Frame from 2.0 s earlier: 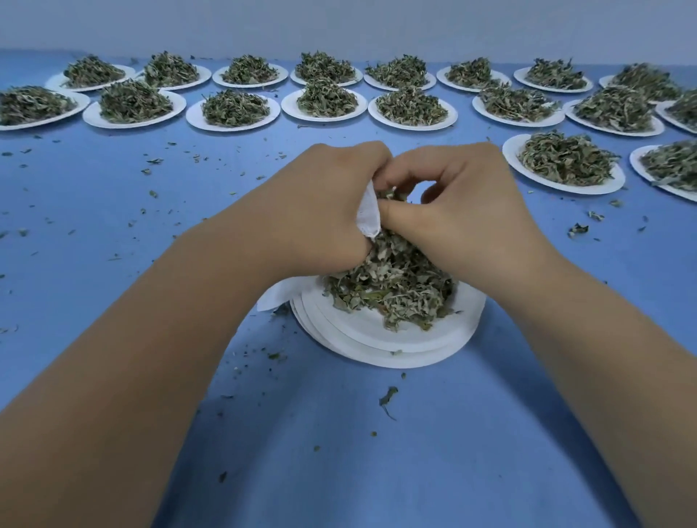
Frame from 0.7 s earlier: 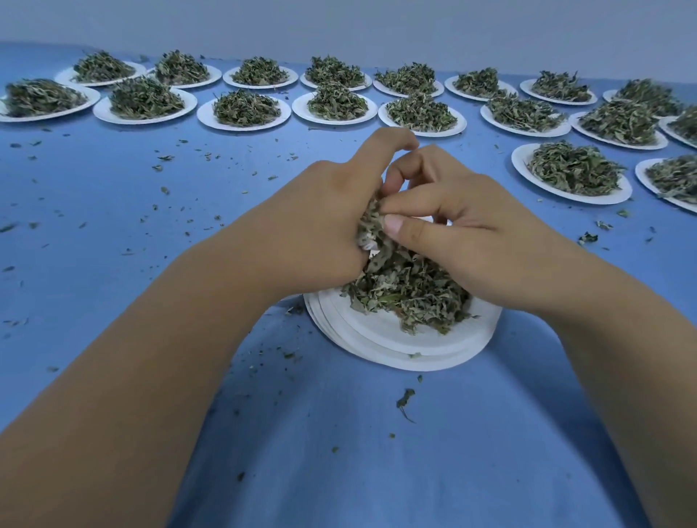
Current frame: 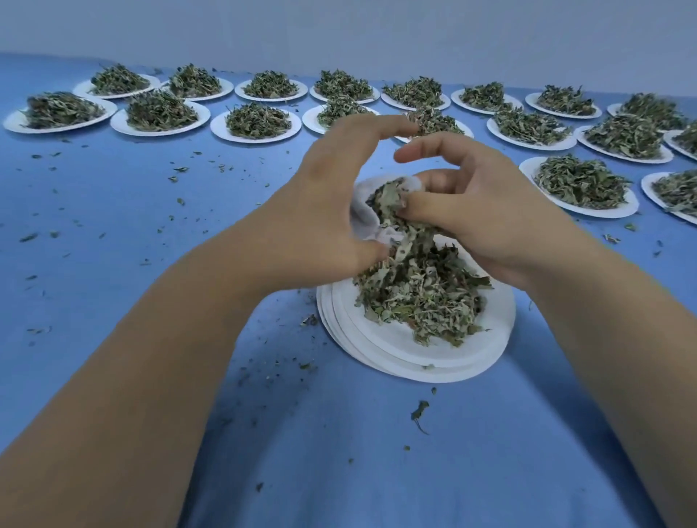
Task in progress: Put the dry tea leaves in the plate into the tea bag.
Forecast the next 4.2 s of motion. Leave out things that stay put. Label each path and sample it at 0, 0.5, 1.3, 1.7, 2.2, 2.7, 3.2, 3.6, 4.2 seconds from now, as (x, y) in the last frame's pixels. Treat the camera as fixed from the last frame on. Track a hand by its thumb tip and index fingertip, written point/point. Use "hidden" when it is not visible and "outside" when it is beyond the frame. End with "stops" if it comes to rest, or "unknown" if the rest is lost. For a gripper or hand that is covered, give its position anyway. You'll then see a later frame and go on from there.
white drawstring tea bag: (372, 209) (396, 196) (360, 190) (356, 193) (335, 228) (344, 219) (381, 217) (391, 223) (380, 225)
bunch of dry tea leaves: (417, 281) (417, 288) (417, 288) (394, 283) (409, 273) (433, 245) (427, 215) (437, 217) (414, 241)
left hand: (378, 238)/(412, 131) (378, 203)/(382, 198) (343, 184)/(349, 172) (340, 182)/(361, 174) (303, 240)/(388, 162) (341, 253)/(368, 205) (384, 240)/(368, 222) (426, 265)/(395, 224) (360, 239)/(368, 207)
right hand: (392, 203)/(395, 162) (382, 208)/(397, 193) (393, 210)/(393, 180) (375, 301)/(369, 265) (405, 324)/(394, 241) (440, 256)/(433, 244) (420, 213)/(413, 186) (419, 221)/(411, 210) (427, 222)/(394, 188)

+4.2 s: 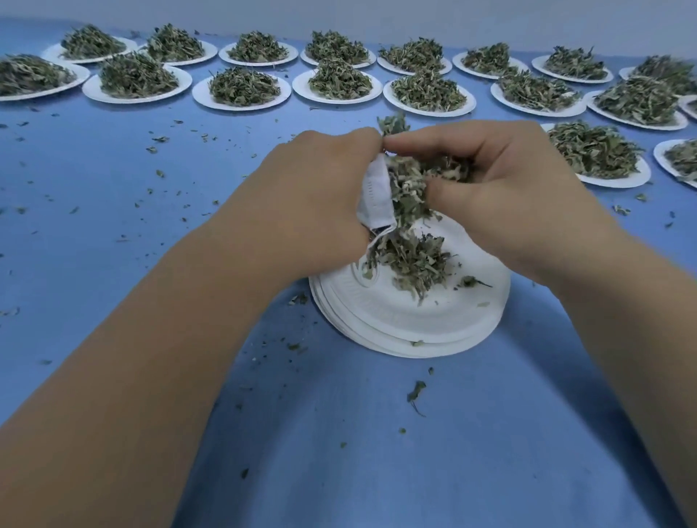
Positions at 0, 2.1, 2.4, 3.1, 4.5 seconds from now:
white drawstring tea bag: (375, 196) (349, 190) (382, 152) (377, 164) (348, 168)
bunch of dry tea leaves: (412, 212) (415, 249) (416, 258) (416, 258) (400, 251)
left hand: (353, 211)/(362, 176) (356, 207)/(385, 123) (388, 178)/(374, 178) (360, 168)/(359, 165) (361, 161)/(377, 146)
right hand: (426, 191)/(389, 153) (379, 198)/(373, 153) (384, 183)/(390, 159) (375, 157)/(381, 147) (368, 282)/(364, 220)

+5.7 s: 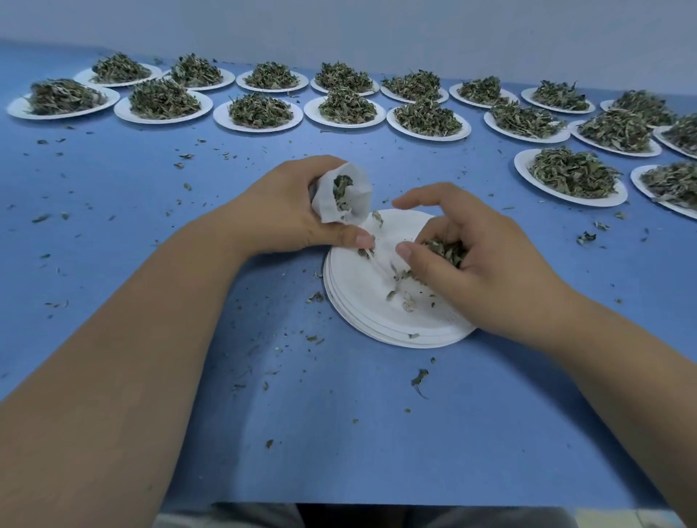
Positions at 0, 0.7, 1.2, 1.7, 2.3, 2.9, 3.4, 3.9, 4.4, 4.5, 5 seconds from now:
white drawstring tea bag: (339, 195) (362, 168) (378, 199) (395, 208) (386, 203) (383, 212) (390, 212) (383, 188) (379, 209) (376, 204) (389, 221)
bunch of dry tea leaves: (444, 253) (403, 170) (421, 222) (449, 229) (446, 240) (437, 268) (452, 222) (427, 211) (420, 248) (419, 249) (420, 240)
left hand: (381, 235)/(367, 186) (384, 188)/(350, 179) (362, 210)/(347, 187) (401, 230)/(369, 199) (398, 227)/(391, 176) (392, 237)/(403, 196) (390, 232)/(397, 204) (386, 209)/(386, 184) (379, 213)/(370, 207) (382, 207)/(366, 206) (382, 230)/(402, 184)
right hand: (400, 246)/(396, 215) (391, 111)/(412, 129) (397, 203)/(384, 181) (416, 196)/(421, 188) (408, 214)/(391, 196) (407, 218)/(417, 238) (472, 204)/(448, 166) (409, 192)/(429, 171) (392, 210)/(381, 195) (402, 210)/(376, 196) (398, 206)/(412, 195)

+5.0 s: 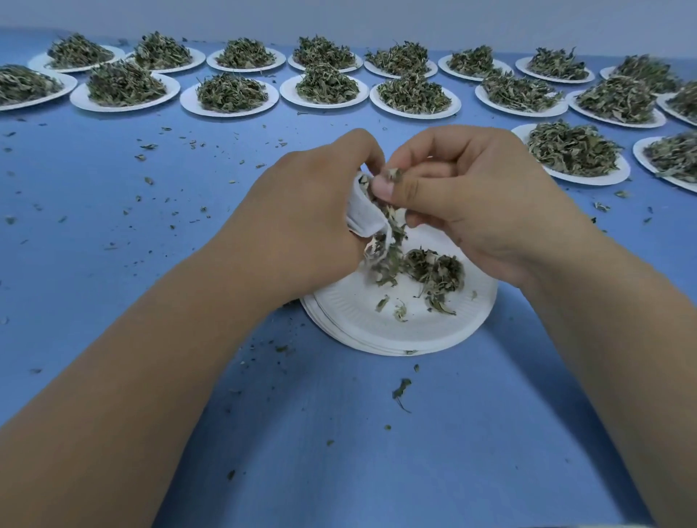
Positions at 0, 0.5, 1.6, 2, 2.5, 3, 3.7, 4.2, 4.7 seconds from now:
white drawstring tea bag: (365, 212) (367, 207) (396, 171) (389, 172) (379, 176) (371, 178) (359, 181) (305, 161) (353, 190)
bunch of dry tea leaves: (397, 234) (416, 272) (416, 272) (416, 272) (416, 272) (416, 272) (415, 278) (422, 320) (443, 298)
left hand: (358, 222)/(378, 169) (341, 214)/(430, 92) (384, 189)/(376, 166) (370, 179)/(368, 159) (348, 183)/(361, 157) (342, 171)/(358, 136) (356, 169)/(373, 144) (292, 155)/(334, 122) (346, 167)/(376, 158)
right hand: (372, 195)/(387, 182) (364, 209)/(367, 174) (381, 176)/(397, 168) (375, 171)/(386, 155) (396, 184)/(399, 161) (377, 181)/(386, 155) (385, 287)/(374, 263) (365, 334)/(356, 294) (375, 267)/(452, 312)

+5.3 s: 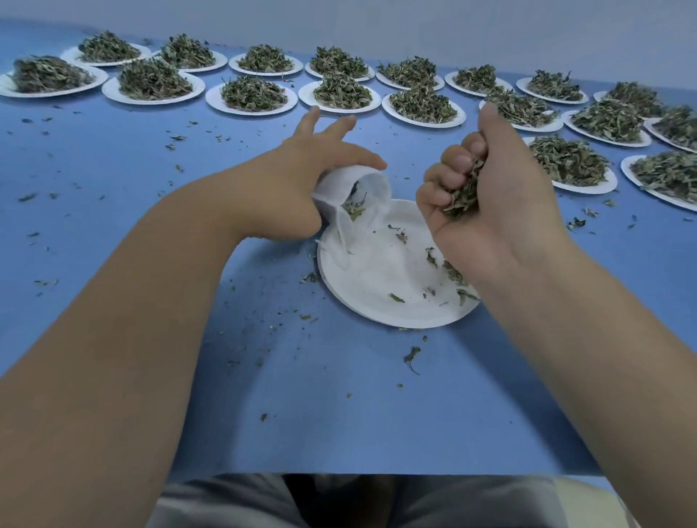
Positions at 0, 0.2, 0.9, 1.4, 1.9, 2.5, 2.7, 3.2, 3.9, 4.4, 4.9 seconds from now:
white drawstring tea bag: (351, 196) (363, 187) (389, 161) (386, 152) (395, 153) (407, 159) (406, 159) (402, 154) (382, 146) (398, 180) (400, 188)
bunch of dry tea leaves: (464, 193) (462, 168) (448, 132) (427, 127) (441, 137) (434, 147) (437, 141) hidden hidden hidden hidden
left hand: (304, 202)/(387, 163) (344, 202)/(364, 162) (374, 197)/(355, 167) (374, 188)/(351, 167) (384, 185)/(367, 166) (410, 178)/(395, 163) (422, 177)/(409, 147) (422, 170)/(419, 137) (408, 156)/(396, 128) (392, 199)/(402, 133) (384, 200)/(392, 158)
right hand: (483, 109)/(478, 158) (488, 92)/(482, 130) (497, 51)/(475, 96) (442, 71)/(413, 73) (424, 85)/(410, 69) (425, 82)/(394, 86) (451, 51)/(379, 78) (416, 158)/(401, 69) (431, 99)/(380, 130) (471, 260)/(419, 234) (463, 291)/(430, 274)

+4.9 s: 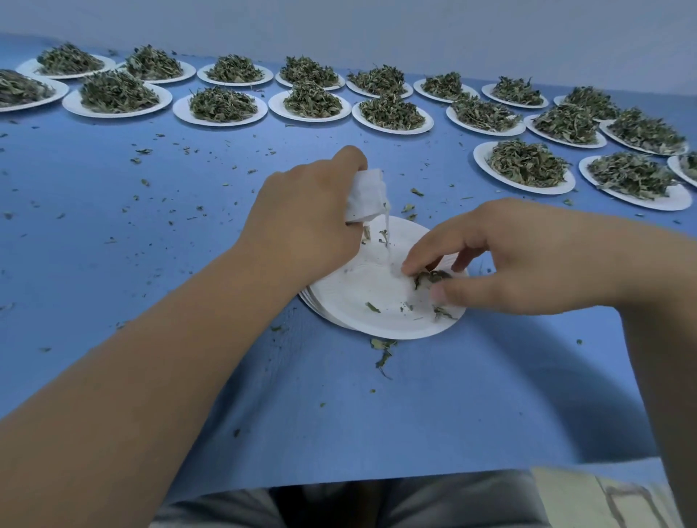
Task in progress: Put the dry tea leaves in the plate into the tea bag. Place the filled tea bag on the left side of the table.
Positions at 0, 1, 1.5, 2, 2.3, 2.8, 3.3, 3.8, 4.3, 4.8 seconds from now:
white drawstring tea bag: (367, 196) (307, 144) (327, 166) (324, 175) (319, 164) (308, 150) (301, 139) (160, 129) outside outside
left hand: (352, 208)/(357, 168) (322, 164)/(317, 115) (334, 187)/(335, 145) (334, 194)/(337, 171) (333, 177)/(330, 164) (327, 169)/(318, 146) (327, 153)/(319, 120) (179, 87)/(162, 83) outside outside
right hand: (425, 295)/(396, 280) (363, 245)/(343, 242) (386, 169)/(370, 169) (342, 159)/(341, 157) (344, 162)/(313, 143) (327, 127)/(321, 121) (314, 56)/(309, 129) (170, 201)/(186, 129) outside outside

